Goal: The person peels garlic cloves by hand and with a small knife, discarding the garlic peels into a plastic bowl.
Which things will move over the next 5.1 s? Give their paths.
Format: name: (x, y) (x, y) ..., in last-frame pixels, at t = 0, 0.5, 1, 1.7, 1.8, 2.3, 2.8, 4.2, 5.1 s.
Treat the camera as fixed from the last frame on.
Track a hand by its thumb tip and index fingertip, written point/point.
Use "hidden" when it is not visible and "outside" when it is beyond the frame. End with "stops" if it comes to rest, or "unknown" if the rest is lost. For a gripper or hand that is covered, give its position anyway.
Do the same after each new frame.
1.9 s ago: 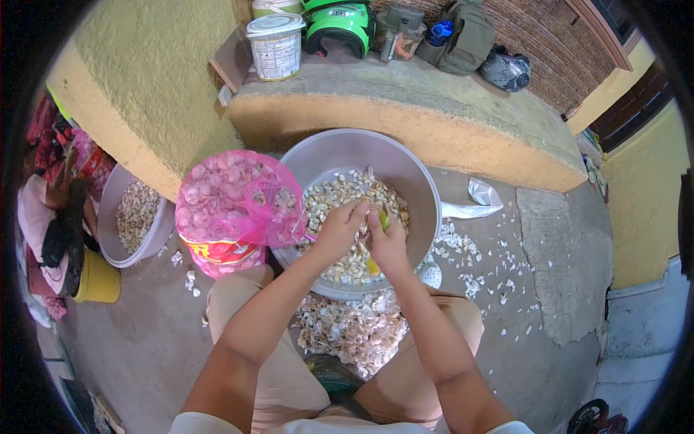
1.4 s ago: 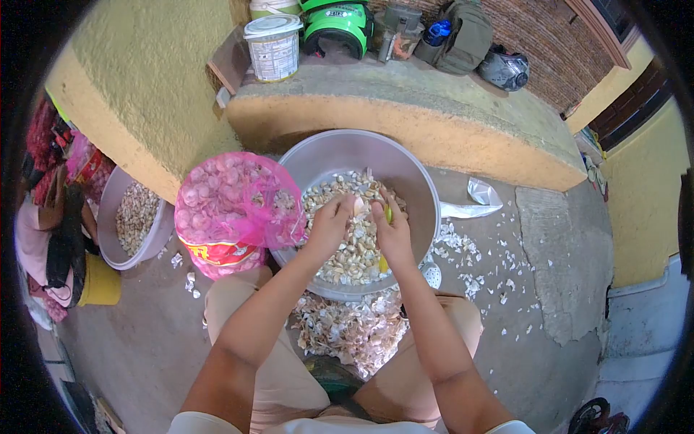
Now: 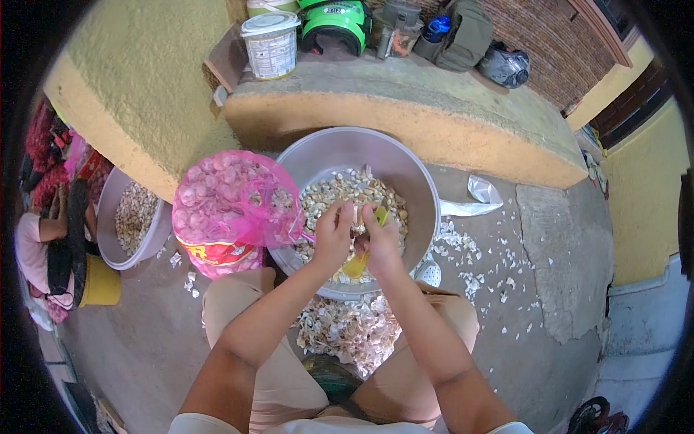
small yellow-green knife: (368, 241) (380, 238) (387, 237) (377, 243) (373, 245) (369, 245) (371, 249) (364, 233) (366, 235)
left hand: (351, 206)/(352, 212) (366, 233)/(363, 220) (358, 226)/(354, 220) (360, 223)/(348, 221) (355, 220)/(345, 219) (351, 215)/(351, 219) (352, 209)/(356, 216) (282, 197)/(276, 198) (271, 173)/(265, 163)
right hand: (370, 205)/(364, 210) (385, 202)/(375, 205) (384, 201)/(379, 204) (367, 213)/(366, 214) (363, 214)/(363, 218) (368, 215)/(362, 219) (371, 208)/(363, 214) (354, 232)/(359, 223) (357, 233)/(360, 227)

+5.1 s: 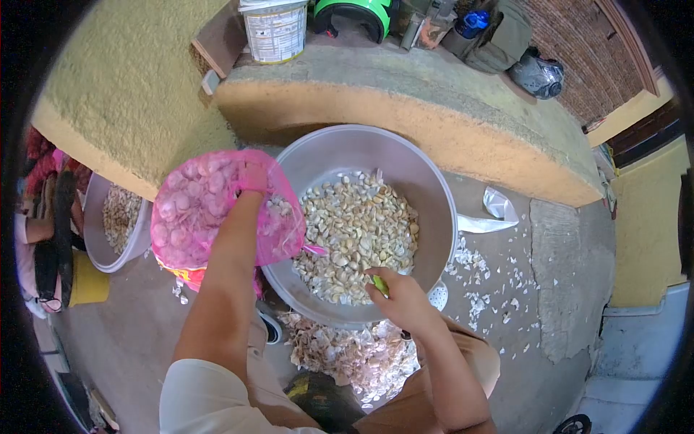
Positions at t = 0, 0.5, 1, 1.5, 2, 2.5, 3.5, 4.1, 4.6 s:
small yellow-green knife: (382, 288) (389, 282) (398, 325) (399, 317) (401, 310) (399, 321) (383, 335) (407, 325) (396, 322)
white garlic bulb: hidden (277, 213) (358, 302) (388, 275) (386, 281) (391, 301) (384, 291) (379, 296) (390, 288)
left hand: (266, 179)/(260, 165) (286, 225)/(273, 216) (350, 282)/(364, 298) (381, 278)/(379, 253) (380, 277)/(368, 267) (366, 276)/(377, 288) (356, 272)/(368, 280) (348, 290)/(360, 295) (363, 285)/(359, 288)
right hand: (372, 287)/(374, 275) (378, 286)/(382, 285) (369, 315)/(374, 286) (388, 290)/(382, 275) (388, 281)/(386, 286) (404, 283)/(394, 293) (415, 274)/(395, 286) (394, 294)/(388, 289) (370, 306)/(378, 286)

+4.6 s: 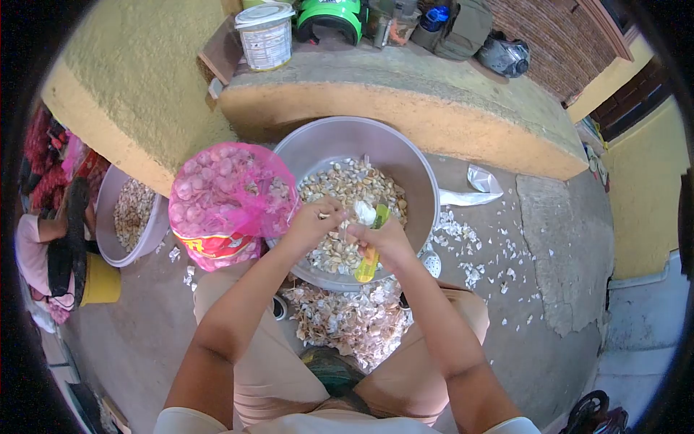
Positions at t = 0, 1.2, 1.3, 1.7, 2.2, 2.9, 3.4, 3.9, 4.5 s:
small yellow-green knife: (373, 243) (384, 227) (380, 228) (383, 224) (384, 229) (378, 231) (378, 231) (368, 229) (375, 240)
white garlic bulb: (364, 213) (384, 198) (377, 200) (384, 195) (380, 195) (376, 201) (374, 204) (375, 199) (361, 212)
left hand: (344, 215)/(342, 221) (359, 225)/(353, 213) (359, 220)/(352, 212) (353, 210)/(356, 213) (351, 214)/(344, 209) (354, 220)/(350, 219) (356, 222)/(343, 228) (339, 208)/(345, 219) (355, 213)/(361, 199)
right hand: (349, 226)/(357, 215) (368, 209)/(377, 201) (361, 213)/(370, 205) (366, 207)/(374, 198) (364, 210)/(370, 201) (360, 214)/(367, 204) (358, 216)/(365, 206) (356, 209)/(367, 197) (353, 227)/(353, 218)

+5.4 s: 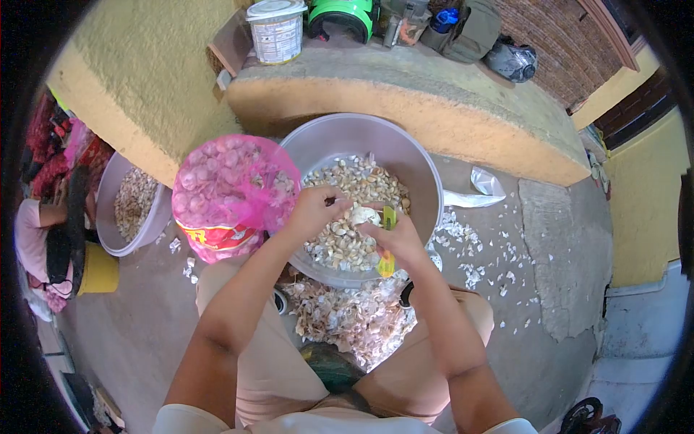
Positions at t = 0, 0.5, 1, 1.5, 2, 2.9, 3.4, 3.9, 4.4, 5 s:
small yellow-green knife: (388, 240) (385, 248) (387, 290) (407, 288) (380, 279) (382, 257) (377, 247) (376, 263) (370, 266) (388, 261)
white garlic bulb: (364, 217) (364, 248) (362, 262) (392, 262) (362, 275) (361, 254) (358, 240) (357, 235) (357, 229) (366, 235)
left hand: (350, 204)/(342, 205) (359, 252)/(357, 246) (353, 255)/(348, 256) (332, 284)/(328, 278) (366, 276)/(363, 260) (365, 256)/(362, 239) (360, 240)/(359, 235) (352, 225)/(357, 220) (348, 222)/(349, 225) (355, 230)/(357, 234)
right hand: (362, 228)/(366, 211) (369, 258)/(371, 233) (366, 277)/(361, 258) (394, 269)/(385, 250) (355, 292)/(363, 263) (357, 270)/(372, 248) (352, 258)/(365, 231) (361, 236)/(362, 220) (356, 236)/(361, 219) (374, 230)/(372, 232)

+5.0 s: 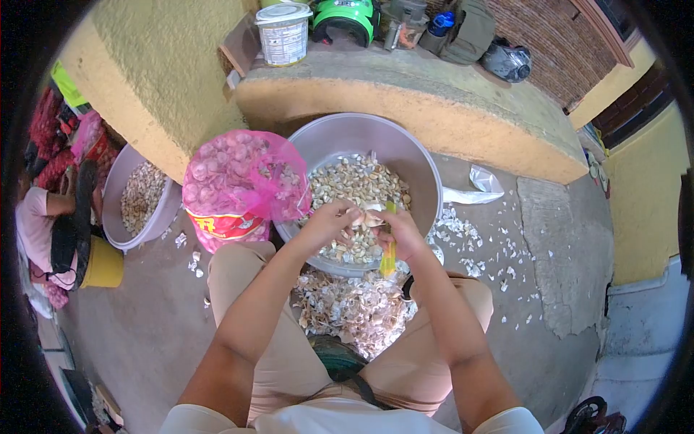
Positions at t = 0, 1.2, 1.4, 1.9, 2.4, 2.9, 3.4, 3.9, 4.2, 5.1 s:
small yellow-green knife: (389, 239) (387, 236) (385, 234) (384, 231) (384, 234) (378, 231) (380, 232) (375, 234) stops
white garlic bulb: (369, 215) (370, 214) (365, 207) (361, 212) (360, 211) (359, 203) (359, 211) (361, 208) (359, 204) (367, 204)
left hand: (358, 210)/(360, 215) (357, 223)/(357, 226) (355, 220)/(352, 221) (356, 207)/(365, 212) (352, 203)/(361, 214) (351, 202)/(356, 219) (365, 222)/(357, 214) (360, 208)/(351, 210) (362, 205)/(349, 212) (351, 195)/(355, 207)
right hand: (376, 209)/(374, 212) (367, 223)/(367, 221) (364, 219)/(364, 215) (360, 213)/(368, 203) (363, 215)/(363, 207) (369, 203)/(363, 200) (366, 206)/(362, 206) (365, 204)/(363, 199) (367, 206)/(360, 204) (375, 196)/(365, 200)

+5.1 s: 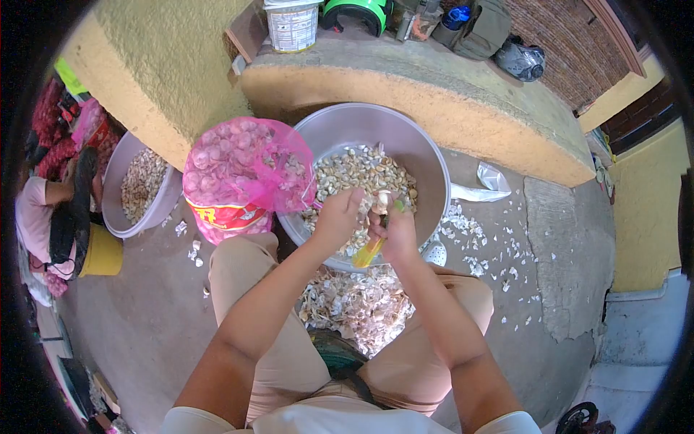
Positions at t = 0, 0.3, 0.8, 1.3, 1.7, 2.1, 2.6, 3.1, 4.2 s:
small yellow-green knife: (381, 234) (379, 236) (383, 234) (395, 223) (389, 228) (397, 224) (389, 225) (390, 226) (399, 228)
white garlic bulb: (377, 202) (371, 207) (363, 202) (365, 198) (365, 197) (362, 195) (365, 197) (364, 202) hidden
left hand: (361, 191)/(364, 203) (361, 192)/(366, 203) (366, 199)/(357, 191) (362, 191)/(360, 191) (362, 192)/(361, 195) (360, 189)/(357, 195) (361, 193)/(362, 197) (364, 197)/(362, 201) (354, 186)/(352, 190)
right hand: (386, 194)/(376, 197) (385, 194)/(373, 195) (371, 201)/(379, 190) (377, 199)/(385, 189) (374, 204)/(378, 193) (380, 199)/(391, 190) (371, 203)/(379, 194) (370, 206)/(380, 198) (385, 199)/(383, 192)

